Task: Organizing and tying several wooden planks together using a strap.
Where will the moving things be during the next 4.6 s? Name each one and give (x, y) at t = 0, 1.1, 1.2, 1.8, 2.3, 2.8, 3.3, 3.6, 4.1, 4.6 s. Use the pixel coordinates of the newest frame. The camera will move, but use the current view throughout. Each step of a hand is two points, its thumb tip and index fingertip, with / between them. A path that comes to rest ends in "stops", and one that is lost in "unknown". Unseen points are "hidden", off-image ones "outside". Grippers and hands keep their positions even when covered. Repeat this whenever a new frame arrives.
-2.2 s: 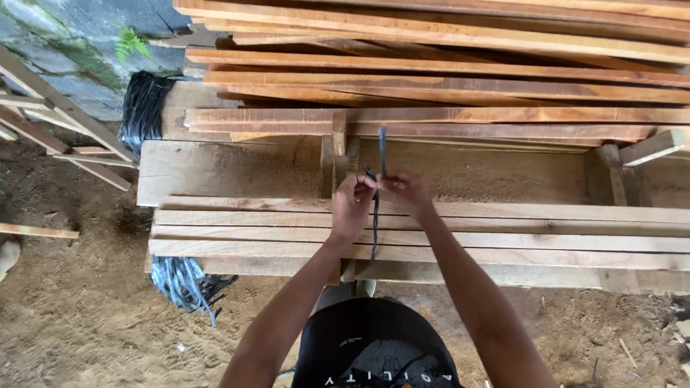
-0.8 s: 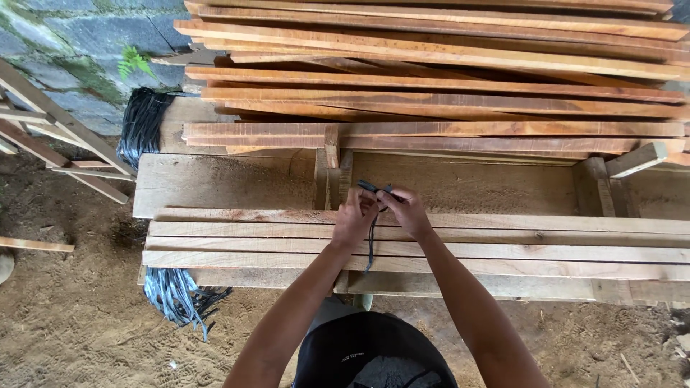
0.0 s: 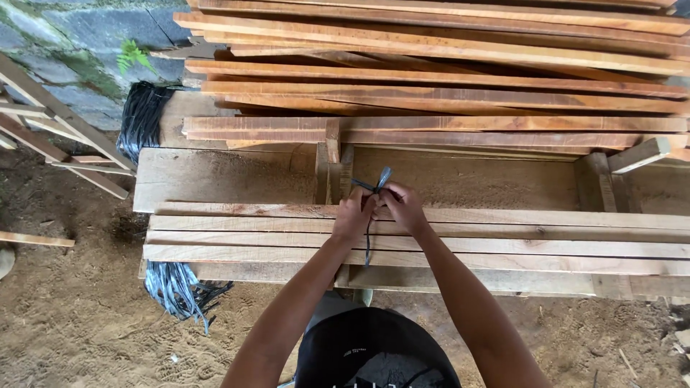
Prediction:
left hand: (376, 198)/(372, 202) (376, 200)/(380, 206) (376, 200)/(377, 210) (382, 205)/(378, 204) (375, 203)/(370, 205) (376, 190)/(368, 219) (372, 189)/(374, 187) (373, 193)/(371, 196) (362, 184)/(360, 195) (379, 198)/(376, 190)
right hand: (380, 191)/(377, 198) (384, 187)/(382, 185) (383, 191)/(383, 186) (381, 196)/(384, 198) (378, 195)/(380, 197) (379, 191)/(379, 188) (379, 192)/(377, 184) (379, 192)/(378, 182) (386, 179)/(382, 179) (384, 195)/(383, 186)

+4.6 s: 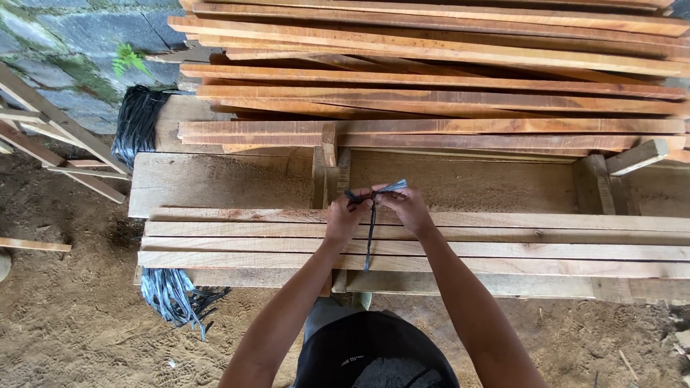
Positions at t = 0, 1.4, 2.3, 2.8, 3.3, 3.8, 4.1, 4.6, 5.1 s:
left hand: (374, 202)/(370, 193) (360, 201)/(361, 205) (369, 204)/(364, 197) (365, 202)/(365, 194) (363, 201)/(362, 188) (364, 198)/(365, 196) (364, 197)/(363, 197) stops
right hand: (379, 199)/(377, 189) (367, 190)/(369, 191) (371, 202)/(370, 194) stops

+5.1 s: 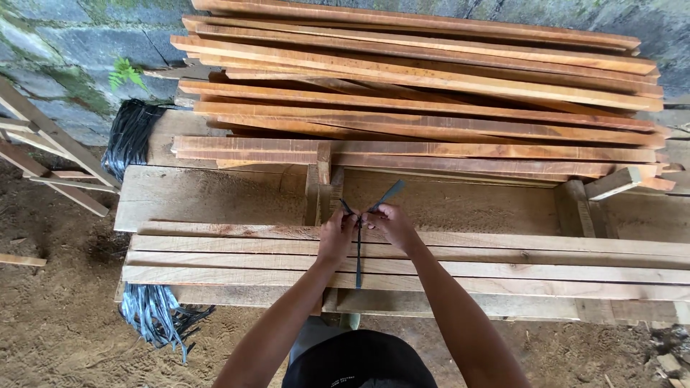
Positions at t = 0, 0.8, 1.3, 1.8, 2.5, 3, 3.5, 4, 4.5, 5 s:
left hand: (353, 215)/(357, 215) (354, 223)/(357, 225) (348, 219)/(352, 221) (354, 221)/(356, 222) (356, 221)/(354, 223) (353, 220)/(355, 221) (354, 222)/(354, 226) (352, 221)/(352, 224) (344, 223)/(351, 231) (350, 232)/(354, 235)

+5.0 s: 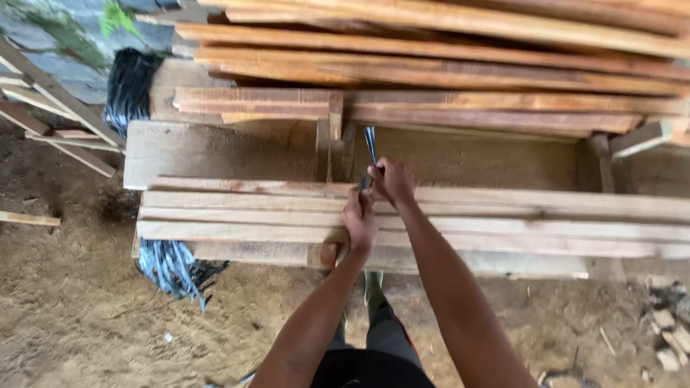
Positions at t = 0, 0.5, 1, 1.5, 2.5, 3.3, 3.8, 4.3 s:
dark blue plastic strap: (369, 181) (372, 187) (367, 189) (367, 191) (364, 191) (368, 196) (363, 198) (357, 190)
left hand: (365, 191)/(370, 195) (357, 178)/(366, 188) (361, 186)/(370, 200) (360, 192)/(370, 200) (359, 195)/(366, 202) (366, 198)/(372, 207) (360, 196)/(368, 201) (355, 190)/(361, 195)
right hand: (372, 169)/(379, 170) (377, 147)/(376, 160) (372, 154)/(375, 160) (361, 155)/(360, 166) (371, 157)/(363, 171) (376, 155)/(374, 163) (365, 155)/(362, 166) (363, 147)/(357, 154)

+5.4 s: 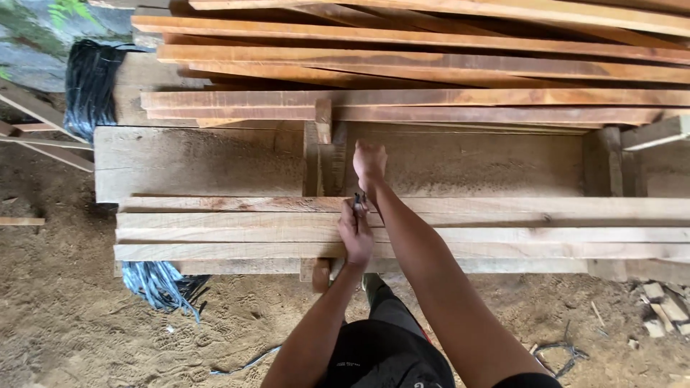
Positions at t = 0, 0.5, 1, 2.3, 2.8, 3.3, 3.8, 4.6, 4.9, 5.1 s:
dark blue plastic strap: (359, 199) (353, 201) (361, 196) (359, 186) (360, 196) (366, 201) (373, 209) (367, 201) stops
left hand: (359, 204)/(365, 212) (355, 201)/(362, 207) (361, 195)/(368, 203) (356, 183)/(365, 191) (350, 178)/(357, 184) (348, 167)/(356, 173) (374, 180)/(361, 164) (346, 188)/(353, 179) (359, 191)/(358, 188) (361, 184)/(353, 189)
right hand: (361, 146)/(355, 161) (349, 157)/(352, 167) (353, 142)/(352, 158) (356, 136)/(354, 149) (365, 143)/(359, 160) (367, 197)/(365, 203) (369, 194)/(372, 209) stops

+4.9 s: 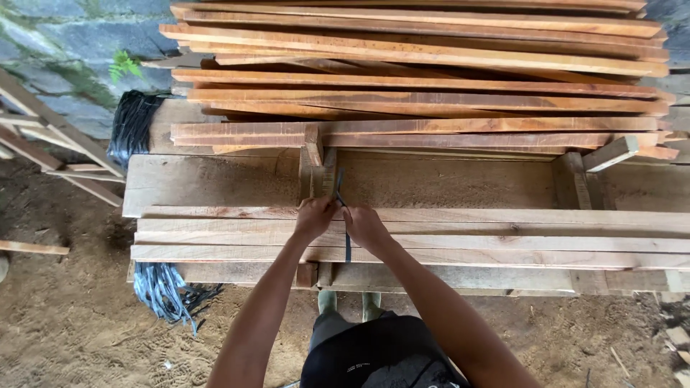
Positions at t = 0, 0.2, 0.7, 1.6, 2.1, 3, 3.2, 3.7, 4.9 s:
left hand: (338, 203)/(338, 202) (341, 198)/(335, 203) (340, 195)/(334, 206) (345, 209)/(338, 201) (346, 203)/(339, 201) (342, 214)/(332, 203) (342, 213)/(330, 206) (340, 211)/(325, 208) (340, 210)/(335, 213)
right hand: (343, 207)/(348, 220) (347, 206)/(350, 221) (351, 195)/(351, 220) (332, 176)/(331, 193) (347, 202)/(343, 193) (348, 207)/(343, 201) (346, 209)/(342, 204) (342, 207)/(346, 208) (345, 207)/(352, 211)

